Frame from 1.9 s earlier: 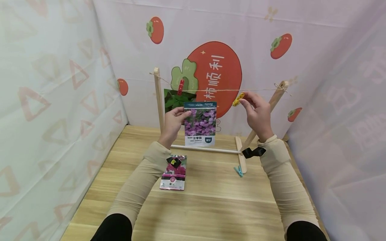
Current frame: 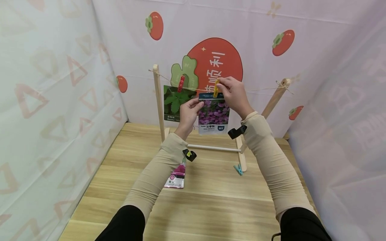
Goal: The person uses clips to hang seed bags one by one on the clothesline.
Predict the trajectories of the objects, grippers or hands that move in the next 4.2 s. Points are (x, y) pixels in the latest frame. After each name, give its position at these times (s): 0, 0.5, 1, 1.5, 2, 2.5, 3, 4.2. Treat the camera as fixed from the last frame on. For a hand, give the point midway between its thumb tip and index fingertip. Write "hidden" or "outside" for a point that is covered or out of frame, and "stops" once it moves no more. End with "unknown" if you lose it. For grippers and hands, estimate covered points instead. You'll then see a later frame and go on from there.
left hand: (203, 100) (200, 101) (197, 102) (198, 103) (198, 110) (195, 116) (190, 121) (186, 134)
right hand: (217, 81) (217, 83) (219, 88) (220, 100) (221, 109) (221, 117) (222, 124) (226, 138)

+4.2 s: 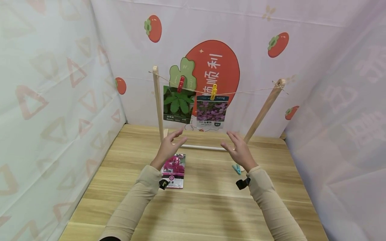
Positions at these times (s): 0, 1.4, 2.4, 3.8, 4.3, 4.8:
left hand: (185, 134) (177, 148) (177, 160) (178, 175) (172, 170) (173, 170)
right hand: (225, 138) (231, 154) (234, 162) (234, 172) (231, 172) (230, 172)

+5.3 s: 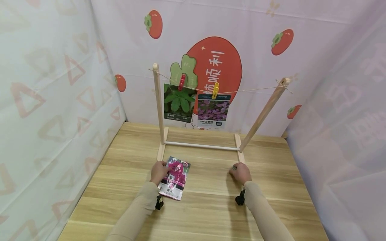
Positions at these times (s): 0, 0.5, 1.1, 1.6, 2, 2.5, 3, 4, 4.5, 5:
magenta-flower seed packet: (175, 178) (174, 179) (175, 174) (176, 168) (177, 164) (178, 160) (180, 154) (190, 144) (199, 140) (211, 135)
light blue clip: (234, 167) (236, 167) (236, 164) (236, 157) (236, 153) (238, 147) (241, 140) (246, 131) (251, 125) (253, 119)
left hand: (169, 168) (168, 168) (169, 162) (168, 157) (168, 154) (169, 149) (169, 144) (179, 135) (187, 130) (200, 126)
right hand: (231, 172) (232, 170) (234, 167) (234, 159) (235, 154) (237, 148) (239, 142) (245, 133) (250, 126) (255, 116)

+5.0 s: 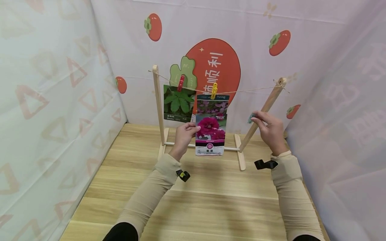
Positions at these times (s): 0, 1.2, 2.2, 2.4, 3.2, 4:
magenta-flower seed packet: (210, 135) (235, 122) (248, 115) stops
light blue clip: (252, 118) (258, 88) (251, 90) stops
left hand: (200, 126) (224, 114) (238, 107) stops
right hand: (253, 116) (264, 81) (254, 81) (253, 82) (254, 83) (252, 86)

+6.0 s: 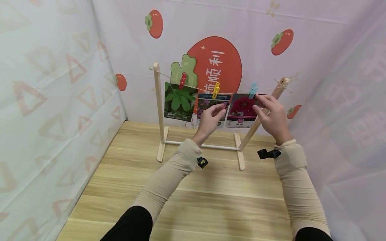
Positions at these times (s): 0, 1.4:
left hand: (226, 107) (201, 122)
right hand: (256, 101) (235, 123)

